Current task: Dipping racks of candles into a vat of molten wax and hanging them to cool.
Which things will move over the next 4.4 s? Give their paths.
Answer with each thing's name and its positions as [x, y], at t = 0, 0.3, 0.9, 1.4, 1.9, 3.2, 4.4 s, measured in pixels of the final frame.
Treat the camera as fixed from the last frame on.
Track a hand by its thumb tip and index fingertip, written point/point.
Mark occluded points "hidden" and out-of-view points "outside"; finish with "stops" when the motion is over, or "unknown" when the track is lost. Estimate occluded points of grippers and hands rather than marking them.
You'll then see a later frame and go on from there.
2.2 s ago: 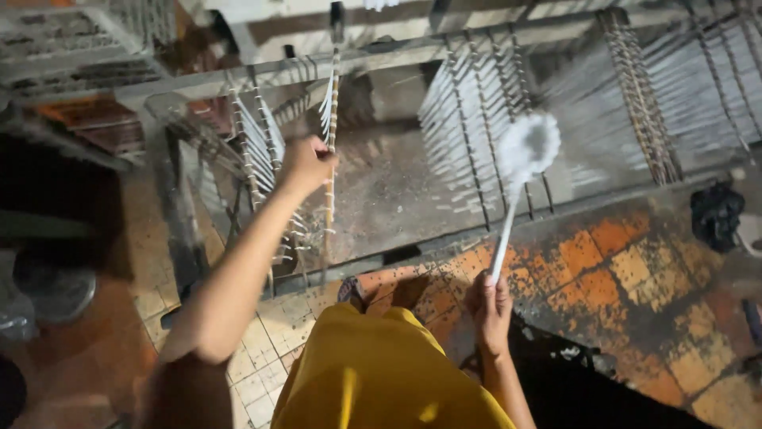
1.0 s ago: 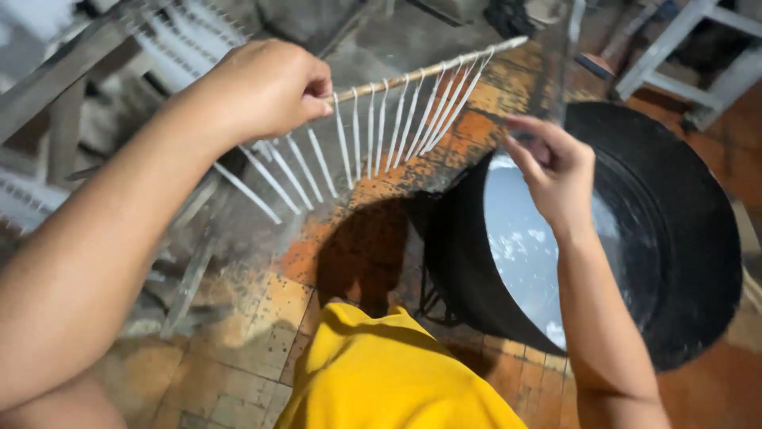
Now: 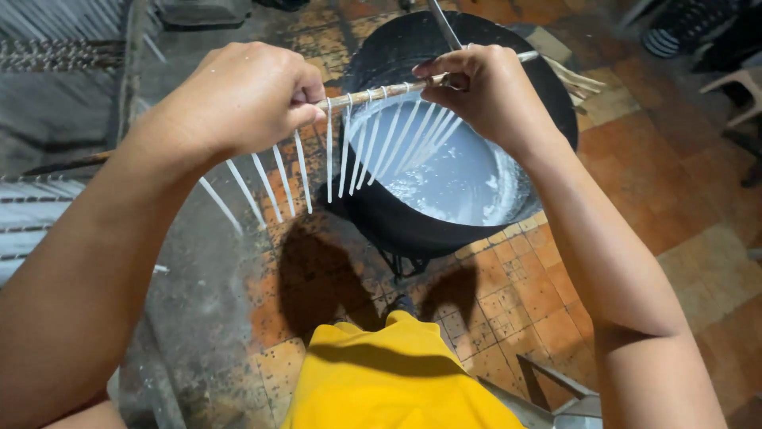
wooden stick with hanging white candles: [321, 107] [391, 85] [534, 52] [524, 45] outside outside [448, 24]
wax-coated metal ladle: [444, 26] [530, 5] outside outside [660, 35] [451, 128] [432, 125]
left hand: [315, 115]/[308, 116] [401, 89]/[387, 92] [562, 48]/[553, 47] [538, 48]/[522, 57] outside/[467, 1] outside [446, 26]/[440, 27]
right hand: [421, 93]/[416, 71] [502, 76]/[506, 63] [622, 41]/[623, 28] [609, 38]/[609, 1] [649, 103]/[652, 86] [466, 134]/[459, 137] [449, 134]/[448, 140]

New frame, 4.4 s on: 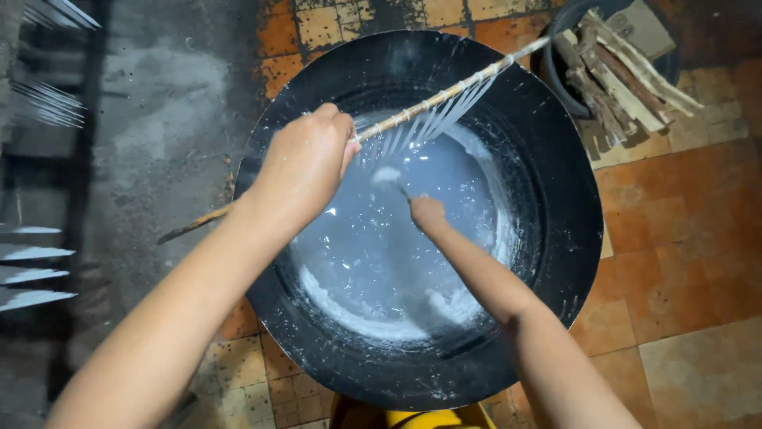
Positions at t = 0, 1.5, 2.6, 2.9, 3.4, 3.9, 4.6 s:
wooden stick with hanging white candles: [357, 141] [394, 229] [390, 211] [388, 207] [368, 193] [372, 197] [419, 229]
wax-coated metal ladle: [399, 187] [456, 266] [495, 107] [502, 93] [554, 64] [526, 76] [532, 128]
left hand: [351, 146]/[341, 145] [380, 242]/[389, 236] [385, 208]/[380, 206] [390, 213]/[378, 213] [418, 210]/[389, 165] [307, 178]/[304, 171] [443, 236]/[434, 228]
right hand: [417, 205]/[415, 211] [516, 326]/[478, 292] [490, 212]/[485, 192] [509, 203]/[503, 179] [532, 178]/[532, 154] [527, 198]/[529, 173] [538, 226]/[534, 211]

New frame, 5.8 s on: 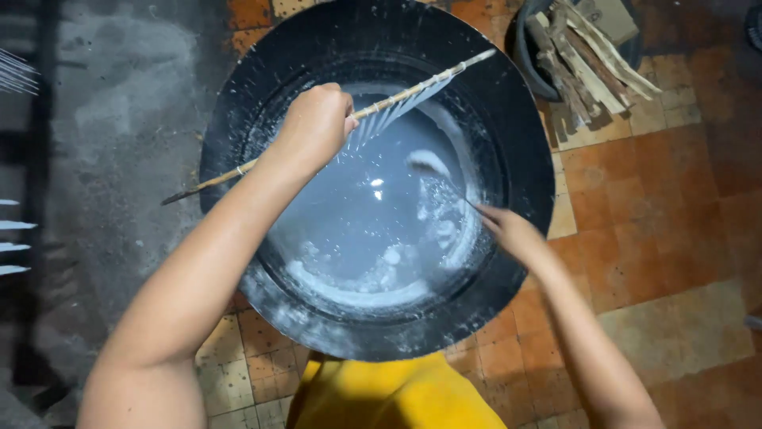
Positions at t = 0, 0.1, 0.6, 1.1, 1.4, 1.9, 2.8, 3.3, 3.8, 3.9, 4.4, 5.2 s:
wooden stick with hanging white candles: [343, 123] [339, 109] [332, 101] [329, 109] [342, 122] [363, 144] [363, 201] [371, 175] [359, 157] [352, 153] [340, 137] [354, 138]
wax-coated metal ladle: [446, 181] [425, 144] [361, 188] [404, 152] [419, 165] [444, 237] [441, 217] [440, 99] [462, 37] [470, 25] [490, 11] [530, 13]
left hand: [350, 119]/[341, 124] [343, 109]/[333, 113] [334, 98]/[323, 108] [333, 107]/[324, 113] [349, 124]/[342, 125] [365, 147]/[361, 148] [363, 209]/[370, 206] [377, 176]/[369, 175] [376, 167]/[367, 163] [372, 162]/[364, 161] [396, 146]/[380, 136] [395, 158]/[386, 130]
right hand: [480, 219]/[472, 206] [445, 184]/[438, 172] [381, 213]/[377, 214] [419, 176]/[411, 174] [436, 182]/[433, 184] [478, 260]/[476, 264] [506, 281]/[463, 246] [466, 183]/[449, 176] [476, 158]/[473, 136] [479, 148]/[480, 129] [482, 136]/[484, 115] [515, 138]/[523, 117]

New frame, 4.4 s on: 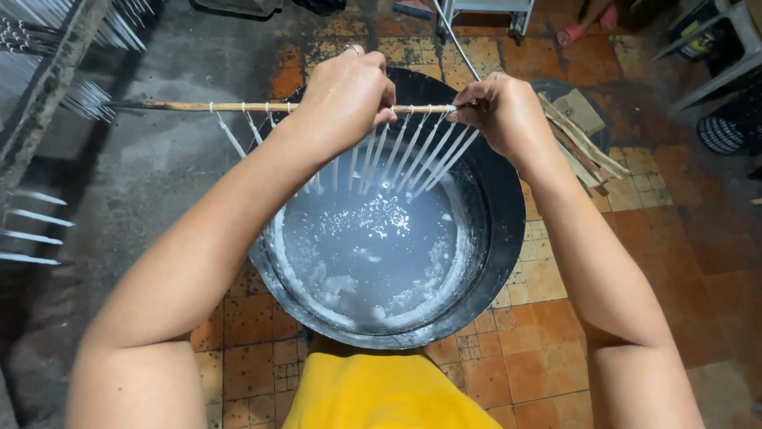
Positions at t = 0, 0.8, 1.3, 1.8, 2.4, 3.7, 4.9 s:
wooden stick with hanging white candles: [357, 111] [366, 113] [370, 135] [357, 139] [341, 99] [347, 156] [367, 222]
wax-coated metal ladle: [454, 39] [478, 44] [473, 69] [531, 171] [397, 177] [425, 248] [438, 168]
left hand: [394, 118]/[384, 111] [393, 122]/[388, 105] [387, 144]/[379, 137] [370, 143]/[363, 141] [342, 98]/[335, 102] [354, 155]/[353, 156] [373, 224]/[370, 224]
right hand: [452, 119]/[453, 105] [475, 125]/[479, 111] [471, 149]/[476, 137] [589, 263]/[577, 227] [398, 188]/[396, 189] [450, 263]/[447, 267] [457, 227]/[445, 222]

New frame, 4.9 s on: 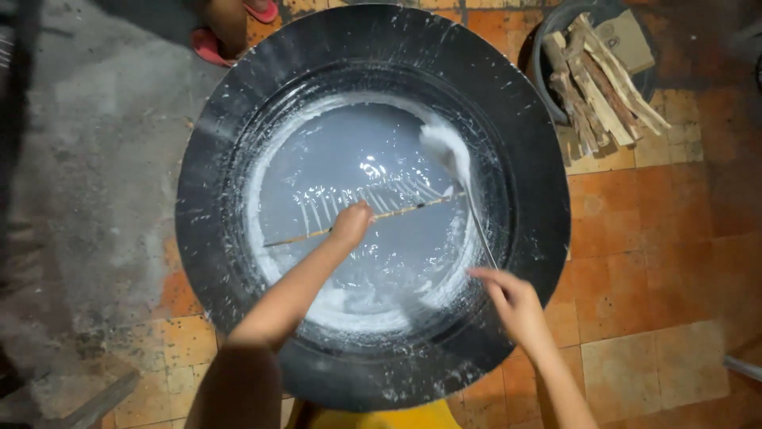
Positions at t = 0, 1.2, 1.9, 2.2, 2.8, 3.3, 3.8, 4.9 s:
wooden stick with hanging white candles: [363, 218] [367, 255] [351, 220] [363, 226] [366, 302] [374, 324] [375, 325] [398, 307]
wax-coated metal ladle: [466, 191] [660, 124] [680, 129] [645, 125] [615, 190] [577, 207] [579, 205] [574, 198]
left hand: [371, 220]/[367, 220] [427, 288]/[405, 274] outside outside [304, 271]/[341, 274] [330, 308]/[362, 299] [327, 315]/[354, 325] [246, 338]/[231, 328]
right hand: [486, 282]/[470, 272] [601, 238]/[602, 214] [607, 230]/[608, 211] [591, 231]/[600, 209] [582, 296]/[593, 274] [557, 308]/[571, 293] [556, 305]/[568, 289] [552, 297]/[559, 279]

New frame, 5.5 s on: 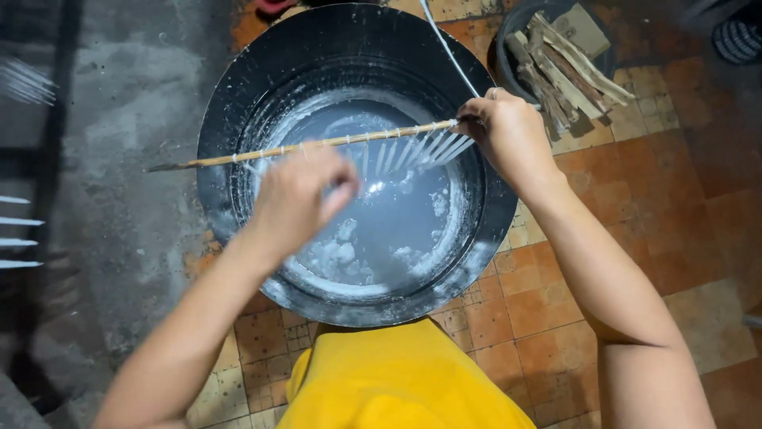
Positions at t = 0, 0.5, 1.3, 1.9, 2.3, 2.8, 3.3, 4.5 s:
wooden stick with hanging white candles: [345, 142] [344, 147] [343, 145] [347, 150] [332, 136] [299, 83] [286, 51] [341, 109]
wax-coated metal ladle: [443, 43] [433, 48] [435, 46] [432, 46] [526, 60] [434, 137] [353, 156] [435, 205]
left hand: [358, 187]/[352, 187] [383, 146]/[378, 139] [364, 211]/[358, 212] [358, 154]/[348, 149] [343, 137]/[334, 136] [311, 78]/[303, 83] [297, 46]/[288, 53] [345, 110]/[339, 112]
right hand: [464, 126]/[460, 120] [458, 133]/[453, 126] [458, 130]/[454, 124] [457, 134]/[453, 126] [545, 149]/[558, 98] [461, 171]/[456, 161] [367, 172]/[366, 176] [461, 216]/[462, 218]

